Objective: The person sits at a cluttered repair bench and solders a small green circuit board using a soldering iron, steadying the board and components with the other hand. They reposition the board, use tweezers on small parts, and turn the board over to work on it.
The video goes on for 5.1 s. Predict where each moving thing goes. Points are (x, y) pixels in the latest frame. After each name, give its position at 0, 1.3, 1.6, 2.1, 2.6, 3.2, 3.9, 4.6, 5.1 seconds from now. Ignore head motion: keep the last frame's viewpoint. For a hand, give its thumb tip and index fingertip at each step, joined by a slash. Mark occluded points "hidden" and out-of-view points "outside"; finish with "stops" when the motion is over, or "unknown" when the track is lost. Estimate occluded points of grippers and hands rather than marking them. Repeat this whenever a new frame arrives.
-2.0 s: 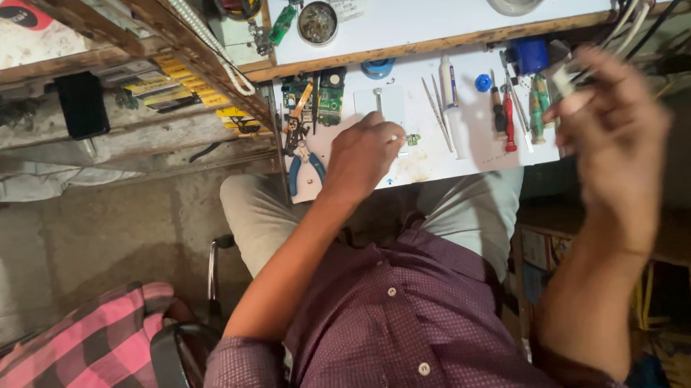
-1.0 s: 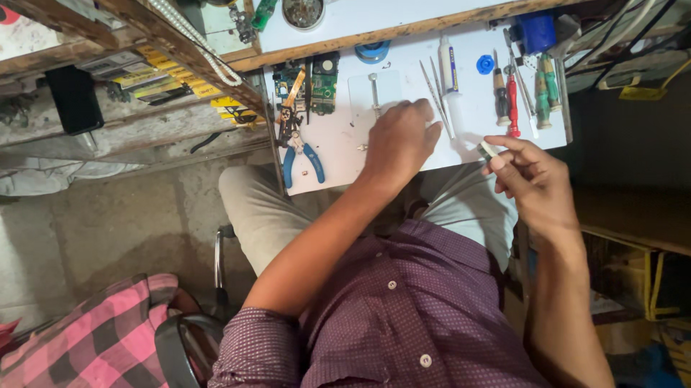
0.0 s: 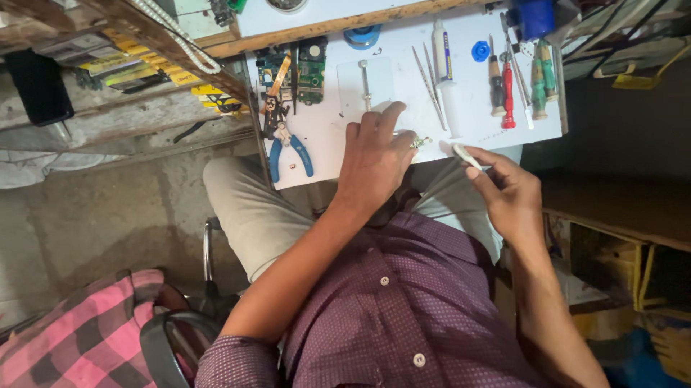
white and blue toothbrush: (486, 176) (479, 177) (467, 182) (473, 179) (484, 179) (451, 190) (445, 183) (485, 182) (478, 176)
tiny green circuit board: (419, 141) (419, 154) (416, 154) (419, 153) (421, 151) (420, 153) (417, 153) stops
left hand: (412, 156)/(410, 139) (411, 163)/(411, 147) (413, 165)/(412, 150) (413, 164)/(412, 147) (413, 164)/(412, 148) (414, 164)/(411, 152) stops
right hand: (470, 172)/(470, 148) (452, 168)/(449, 155) (452, 170)/(448, 159) (450, 173)/(447, 161) (475, 173)/(475, 151) (437, 181)/(438, 162) (432, 178)/(434, 160) (471, 180)/(474, 157) (467, 173)/(452, 156)

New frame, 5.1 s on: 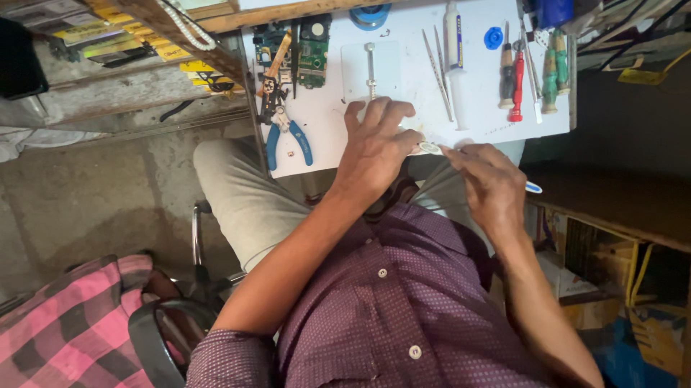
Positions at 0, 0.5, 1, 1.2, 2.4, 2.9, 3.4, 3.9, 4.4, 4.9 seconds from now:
white and blue toothbrush: (478, 167) (479, 168) (479, 168) (476, 171) (483, 163) (519, 153) (476, 150) (468, 148) (469, 151) (478, 160)
tiny green circuit board: (419, 147) (419, 145) (422, 144) (420, 145) (422, 142) (427, 138) (437, 133) (428, 135) (284, 76) hidden
left hand: (408, 148)/(415, 142) (408, 146)/(414, 143) (411, 148)/(414, 143) (410, 149)/(412, 144) (412, 146)/(413, 141) (418, 147)/(420, 133) (427, 145)/(428, 123) (422, 146)/(428, 125) (300, 82)/(282, 72) (296, 52)/(288, 45)
right hand: (467, 163)/(453, 146) (469, 167)/(454, 145) (468, 167)/(455, 150) (474, 174)/(454, 150) (466, 166)/(453, 146) (504, 150)/(511, 130) (448, 139)/(451, 127) (443, 138)/(444, 131) (446, 144)/(440, 127) (455, 156)/(447, 139)

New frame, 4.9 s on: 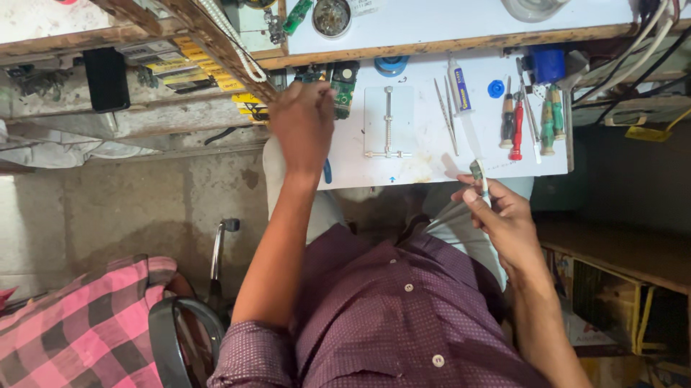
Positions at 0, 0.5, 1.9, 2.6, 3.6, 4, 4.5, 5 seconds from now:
white and blue toothbrush: (487, 199) (478, 201) (471, 197) (462, 164) (455, 148) (466, 141) (506, 152) (509, 156)
green phone motherboard: (343, 91) (343, 91) (345, 97) (403, 134) (399, 142) (408, 141) (452, 134) (454, 141)
left hand: (331, 94)/(325, 89) (345, 102)/(343, 98) (351, 92)/(329, 90) (389, 126)/(378, 102) (381, 158)/(372, 123) (382, 159)/(371, 117) (386, 125)/(388, 102) (392, 152)/(394, 108)
right hand: (465, 193)/(459, 178) (457, 193)/(451, 178) (450, 190)/(447, 175) (435, 158)/(437, 141) (430, 145)/(428, 133) (440, 141)/(441, 129) (482, 139)/(487, 127) (483, 148)/(489, 135)

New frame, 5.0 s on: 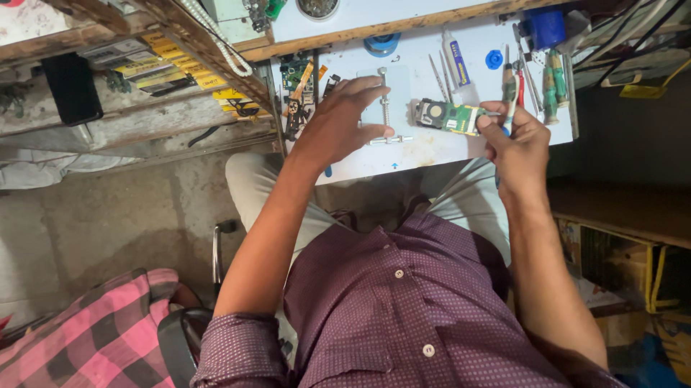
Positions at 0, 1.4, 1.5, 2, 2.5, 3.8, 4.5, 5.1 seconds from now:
white and blue toothbrush: (506, 127) (404, 146) (398, 148) (349, 142) (344, 132) (344, 139) stops
black-handled screwdriver: (507, 80) (507, 80) (507, 80) (507, 80) (512, 80) (424, 81) (391, 78) (388, 81)
left hand: (387, 135)/(385, 88) (408, 138)/(401, 135) (395, 132)/(391, 133) (359, 102)/(344, 105) (361, 97)/(345, 97) (403, 148)/(395, 129) stops
right hand: (479, 121)/(484, 107) (398, 161)/(409, 117) (406, 162)/(413, 122) (514, 102)/(521, 89) (512, 87)/(513, 70) (429, 72)/(444, 68) (394, 82)/(397, 68) (402, 92)/(397, 80)

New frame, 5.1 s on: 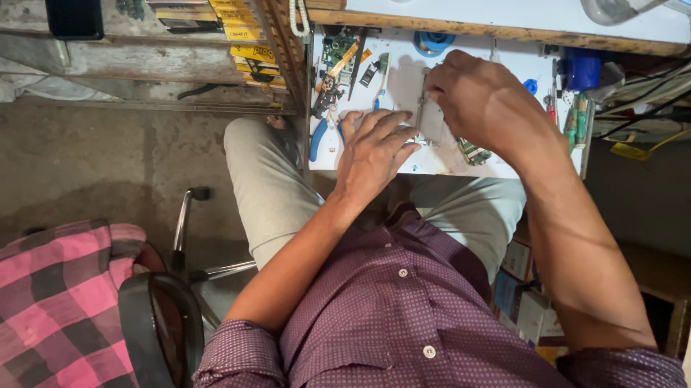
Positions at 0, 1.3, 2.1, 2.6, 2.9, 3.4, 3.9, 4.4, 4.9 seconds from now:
black-handled screwdriver: (443, 83) (453, 79) (456, 69) (454, 67) (454, 66) (453, 68) (449, 74) stops
left hand: (416, 151)/(414, 131) (416, 135)/(413, 76) (418, 123)/(408, 82) (419, 117)/(418, 73) (420, 117)/(419, 72) (420, 123)/(417, 74) (418, 123)/(419, 71) (417, 121)/(419, 71) (418, 119)/(416, 78)
right hand: (435, 98)/(433, 85) (433, 87)/(440, 72) (442, 79)/(444, 69) (440, 75)/(442, 64) (439, 75)/(443, 66) (438, 77)/(441, 68) (435, 82)/(443, 68) (435, 85)/(442, 68) (434, 87)/(439, 73)

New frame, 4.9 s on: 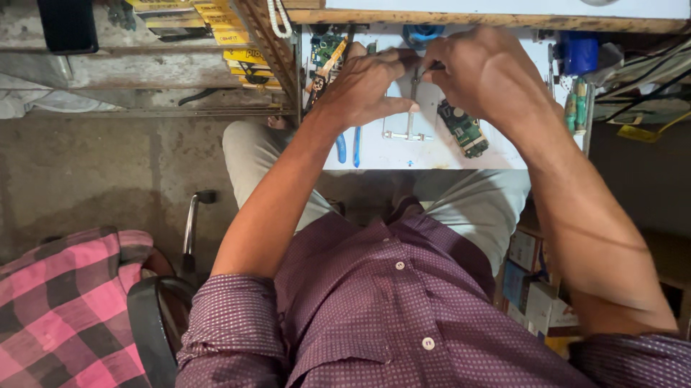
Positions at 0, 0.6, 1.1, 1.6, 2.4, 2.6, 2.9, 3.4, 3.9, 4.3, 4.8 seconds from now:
green phone motherboard: (462, 128) (462, 128) (462, 128) (462, 128) (462, 128) (462, 128) (462, 128) (464, 125) (476, 116) (466, 132) (453, 139)
black-handled screwdriver: (437, 66) (438, 65) (442, 62) (445, 65) (468, 59) (528, 82) (514, 95) (500, 101) stops
left hand: (413, 112)/(410, 71) (416, 112)/(415, 64) (414, 110)/(414, 67) (417, 112)/(418, 67) (412, 104)/(414, 59) (411, 107)/(413, 56) (407, 110)/(410, 59) (398, 100)/(397, 60) (422, 138)/(421, 117) (443, 125)/(443, 95) (431, 127)/(432, 111)
right hand: (426, 78)/(430, 64) (427, 73)/(435, 62) (430, 73)/(438, 61) (431, 68)/(445, 62) (453, 59)/(463, 56) (522, 89)/(518, 75) (511, 120)/(506, 96) (449, 155)/(471, 126) (473, 149)/(480, 134) (482, 151)/(459, 138) (452, 148)/(449, 130)

